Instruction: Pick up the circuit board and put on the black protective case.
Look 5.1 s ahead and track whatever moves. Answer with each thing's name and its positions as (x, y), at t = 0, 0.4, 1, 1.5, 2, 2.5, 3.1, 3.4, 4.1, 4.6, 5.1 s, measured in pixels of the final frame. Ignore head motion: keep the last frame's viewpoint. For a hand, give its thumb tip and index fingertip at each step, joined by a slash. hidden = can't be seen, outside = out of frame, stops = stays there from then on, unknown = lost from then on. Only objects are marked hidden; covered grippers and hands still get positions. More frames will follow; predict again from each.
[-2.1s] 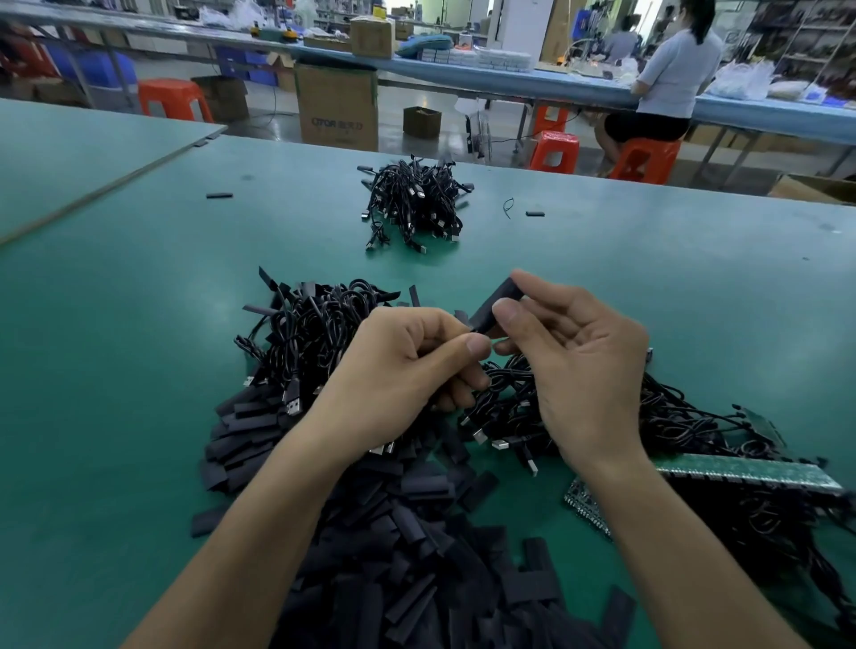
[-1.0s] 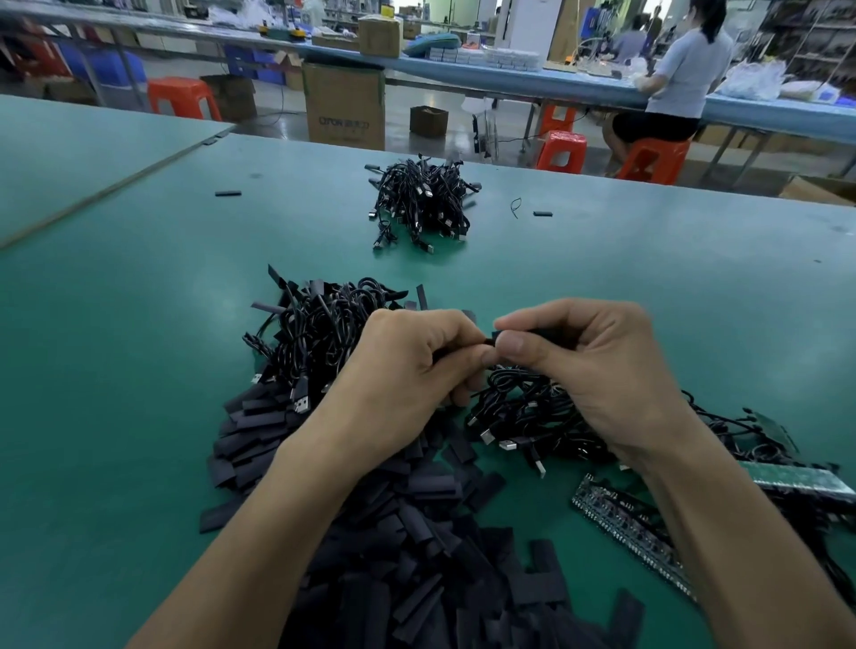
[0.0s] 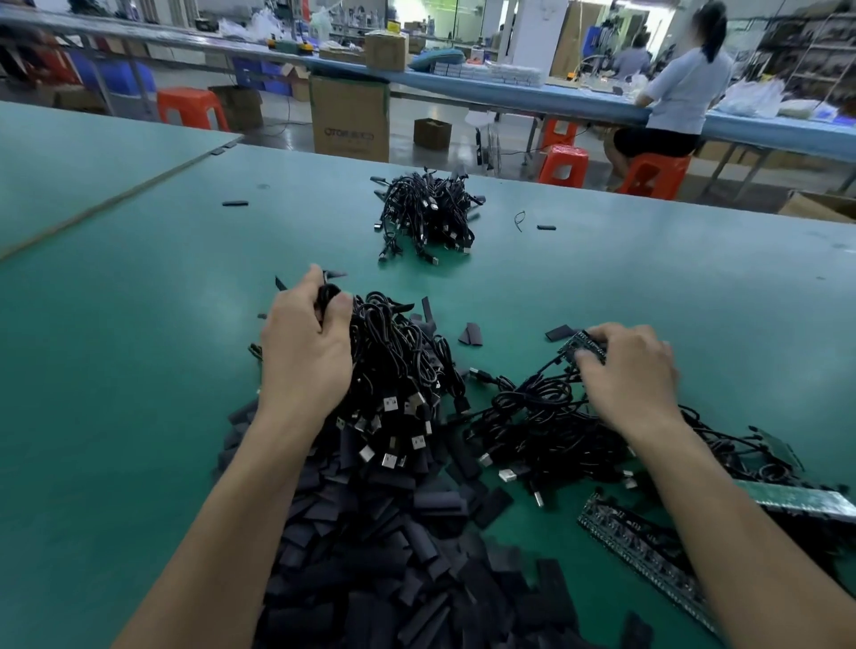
circuit board panel with cables: (583, 348) (560, 335) (524, 343) (537, 354) (530, 367) (544, 372) stops
small circuit board with black cable: hidden hidden (483, 339) (477, 339) (453, 290) (446, 284) (483, 325) (481, 329) (487, 333) (489, 341) (487, 351)
black protective sleeve: hidden hidden hidden hidden hidden (451, 486) (514, 330) (534, 328) (537, 337) (535, 339) (533, 348)
left hand: (338, 290)/(310, 263) (337, 316)/(314, 291) (489, 349)/(480, 351) (481, 347)/(487, 363) (445, 284)/(458, 304) (428, 309)/(443, 263) (464, 335)/(479, 323) (460, 337)/(472, 324) (467, 342)/(482, 333) (468, 349)/(484, 337) (468, 357)/(485, 346)
right hand: (576, 349)/(585, 333) (539, 332)/(532, 316) (482, 353)/(497, 321) (490, 369)/(501, 336) (487, 375)/(472, 348) (431, 504)/(433, 486) (508, 332)/(504, 323) (517, 341)/(524, 304) (521, 334)/(516, 319) (518, 341)/(511, 315) (523, 350)/(508, 334)

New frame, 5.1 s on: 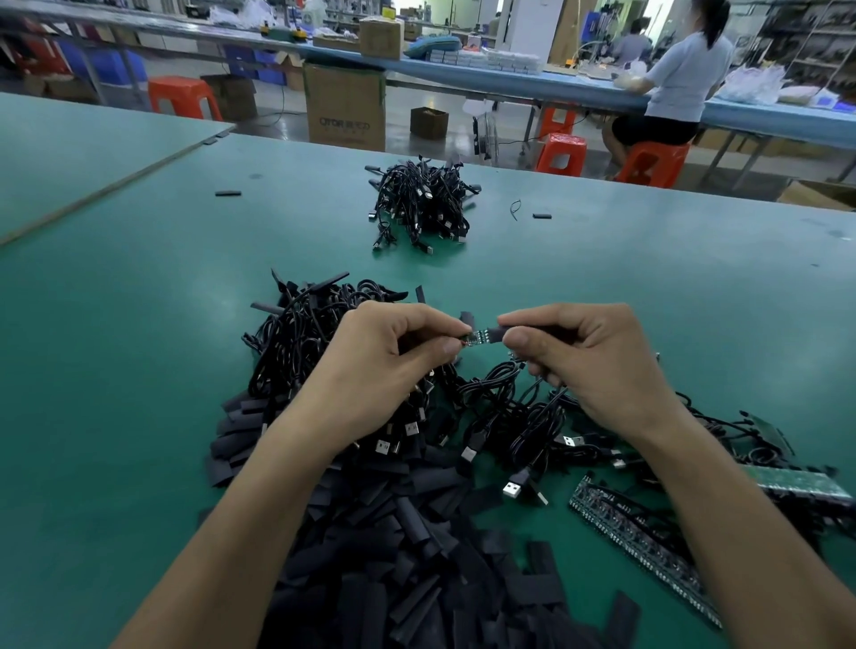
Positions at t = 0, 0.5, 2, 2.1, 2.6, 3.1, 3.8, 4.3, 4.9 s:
circuit board panel with cables: (529, 355) (529, 355) (529, 355) (529, 355) (529, 355) (529, 355) (519, 310) (497, 337) (499, 348)
small circuit board with black cable: (477, 337) (475, 350) (471, 339) (474, 336) (483, 333) (412, 259) hidden hidden hidden
black protective sleeve: (522, 333) (510, 350) (497, 327) (498, 318) (501, 306) (425, 206) hidden hidden hidden
left hand: (458, 343)/(475, 332) (475, 356)/(454, 344) (465, 347)/(472, 363) (466, 343)/(474, 356) (479, 344)/(490, 354) (438, 300)/(411, 277) (384, 292)/(377, 264) (466, 324)/(455, 336) (474, 323)/(471, 348)
right hand: (511, 335)/(498, 319) (492, 354)/(477, 334) (504, 318)/(517, 289) (504, 316)/(516, 280) (488, 306)/(502, 274) (559, 281)/(559, 256) (514, 297)/(512, 304) (464, 324)/(468, 331) (468, 334)/(469, 347)

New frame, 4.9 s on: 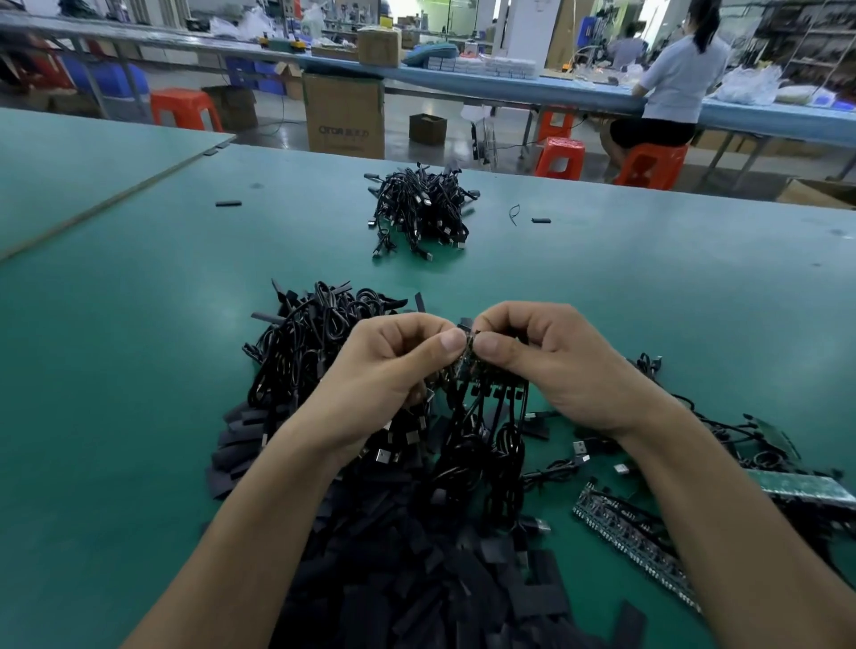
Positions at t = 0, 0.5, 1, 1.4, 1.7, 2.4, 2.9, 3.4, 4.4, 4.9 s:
circuit board panel with cables: (495, 359) (549, 341) (530, 378) (530, 378) (530, 378) (530, 378) (530, 378) hidden hidden hidden
small circuit board with black cable: (461, 343) (339, 240) (379, 266) (421, 287) (447, 321) (463, 323) (464, 329) (464, 352) (465, 347) (466, 344)
black protective sleeve: hidden hidden hidden (444, 447) (484, 321) (508, 323) (503, 329) (499, 352) (500, 344) (500, 338)
left hand: (472, 331)/(470, 356) (348, 247)/(363, 269) (371, 275)/(406, 258) (412, 306)/(417, 294) (437, 322)/(446, 322) (444, 322)/(459, 318) (448, 328)/(468, 327) (459, 352)/(450, 337) (462, 353)/(465, 355) (465, 350)/(467, 366)
right hand: (467, 341)/(468, 355) (541, 314)/(542, 330) (429, 472)/(413, 454) (425, 462)/(431, 453) (489, 319)/(480, 310) (486, 326)/(490, 309) (480, 338)/(482, 307) (469, 366)/(458, 342) (479, 352)/(474, 333) (477, 348)/(475, 314)

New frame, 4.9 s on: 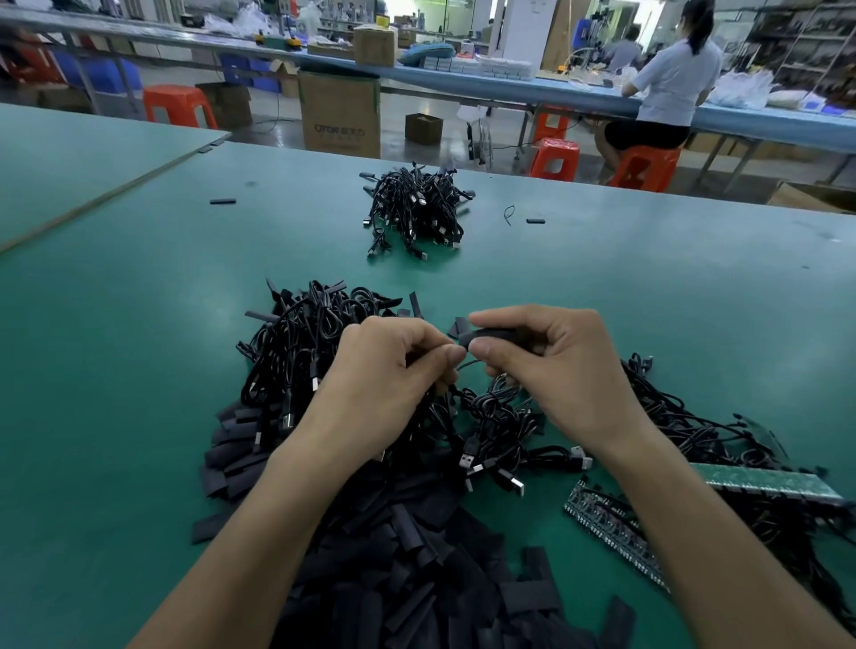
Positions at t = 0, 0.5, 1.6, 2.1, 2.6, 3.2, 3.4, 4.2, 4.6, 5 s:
circuit board panel with cables: hidden hidden (518, 373) (490, 326) (484, 332) (498, 358) (507, 364) (452, 354) stops
small circuit board with black cable: (459, 343) (446, 331) (322, 302) hidden hidden hidden hidden hidden hidden hidden
black protective sleeve: (492, 337) (471, 313) (348, 282) hidden hidden hidden hidden hidden hidden hidden
small circuit board with black cable: hidden hidden hidden hidden (449, 326) (460, 345) (460, 337) (348, 232) (440, 278) (472, 300)
black protective sleeve: hidden hidden hidden hidden hidden hidden hidden hidden (445, 450) (512, 306)
left hand: (458, 348)/(460, 365) (449, 337)/(457, 346) (333, 308)/(317, 273) (418, 305)/(411, 286) (461, 345)/(444, 341) (484, 366)/(459, 363) (471, 350)/(467, 355) (332, 235)/(364, 223) (423, 301)/(419, 247) (450, 315)/(464, 315)
right hand: (470, 346)/(468, 313) (466, 327)/(493, 277) (508, 377)/(539, 365) (481, 319)/(484, 311) (465, 340)/(464, 335) (472, 355)/(469, 352) (482, 354)/(474, 351) (430, 503)/(410, 478) (428, 465)/(426, 466) (505, 310)/(495, 286)

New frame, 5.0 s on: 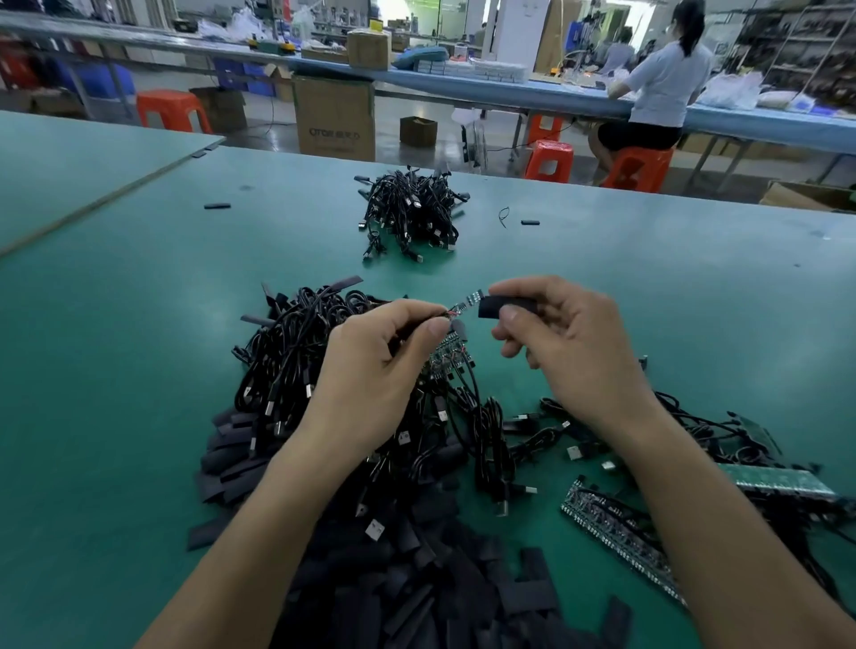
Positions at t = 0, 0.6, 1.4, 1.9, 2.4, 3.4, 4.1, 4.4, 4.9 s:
small circuit board with black cable: (467, 302) (464, 302) (477, 303) (478, 310) (464, 326) (461, 340) (463, 329) (489, 284) (317, 233)
black protective sleeve: (507, 308) (519, 307) (523, 303) (519, 308) (507, 325) (495, 337) (486, 304) (526, 254) (317, 155)
left hand: (446, 318)/(459, 317) (456, 327)/(457, 309) (450, 326)/(467, 297) (451, 332)/(470, 302) (441, 334)/(449, 320) (453, 340)/(466, 367) (458, 334)/(479, 352) (477, 389)/(462, 380) (336, 273)/(327, 284)
right hand: (500, 312)/(490, 288) (502, 309)/(503, 290) (512, 305)/(509, 282) (504, 316)/(501, 289) (492, 333)/(483, 307) (476, 343)/(467, 318) (482, 305)/(494, 262) (520, 250)/(542, 228) (472, 344)/(469, 315)

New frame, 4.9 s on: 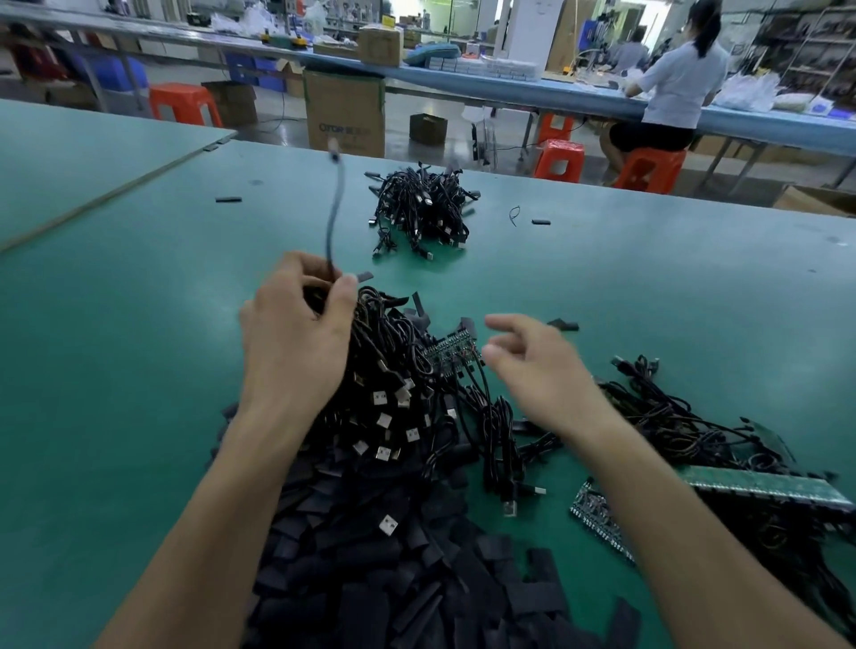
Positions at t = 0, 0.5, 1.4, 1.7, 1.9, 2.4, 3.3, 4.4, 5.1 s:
circuit board panel with cables: (451, 351) (471, 340) (499, 333) (534, 309) (529, 307) (548, 326) (483, 334) stops
small circuit board with black cable: (332, 227) (322, 299) hidden hidden hidden hidden hidden hidden hidden
small circuit board with black cable: hidden hidden (460, 331) (409, 282) (355, 257) (279, 220) (448, 308) (454, 318) (461, 323)
black protective sleeve: hidden hidden hidden hidden hidden hidden (458, 454) (500, 318) (502, 321)
left hand: (350, 269)/(340, 279) (349, 313)/(329, 260) (474, 333)/(469, 346) (420, 290)/(432, 301) (363, 251)/(374, 261) (286, 209)/(287, 232) (437, 309)/(441, 313) (422, 320)/(444, 294) (441, 324)/(458, 318)
right hand: (483, 343)/(480, 313) (456, 353)/(457, 354) (483, 342)/(453, 329) (512, 321)/(504, 317) (492, 310)/(499, 314) (518, 334)/(530, 324) (455, 466)/(460, 456) (482, 326)/(489, 302) (484, 327)/(492, 307)

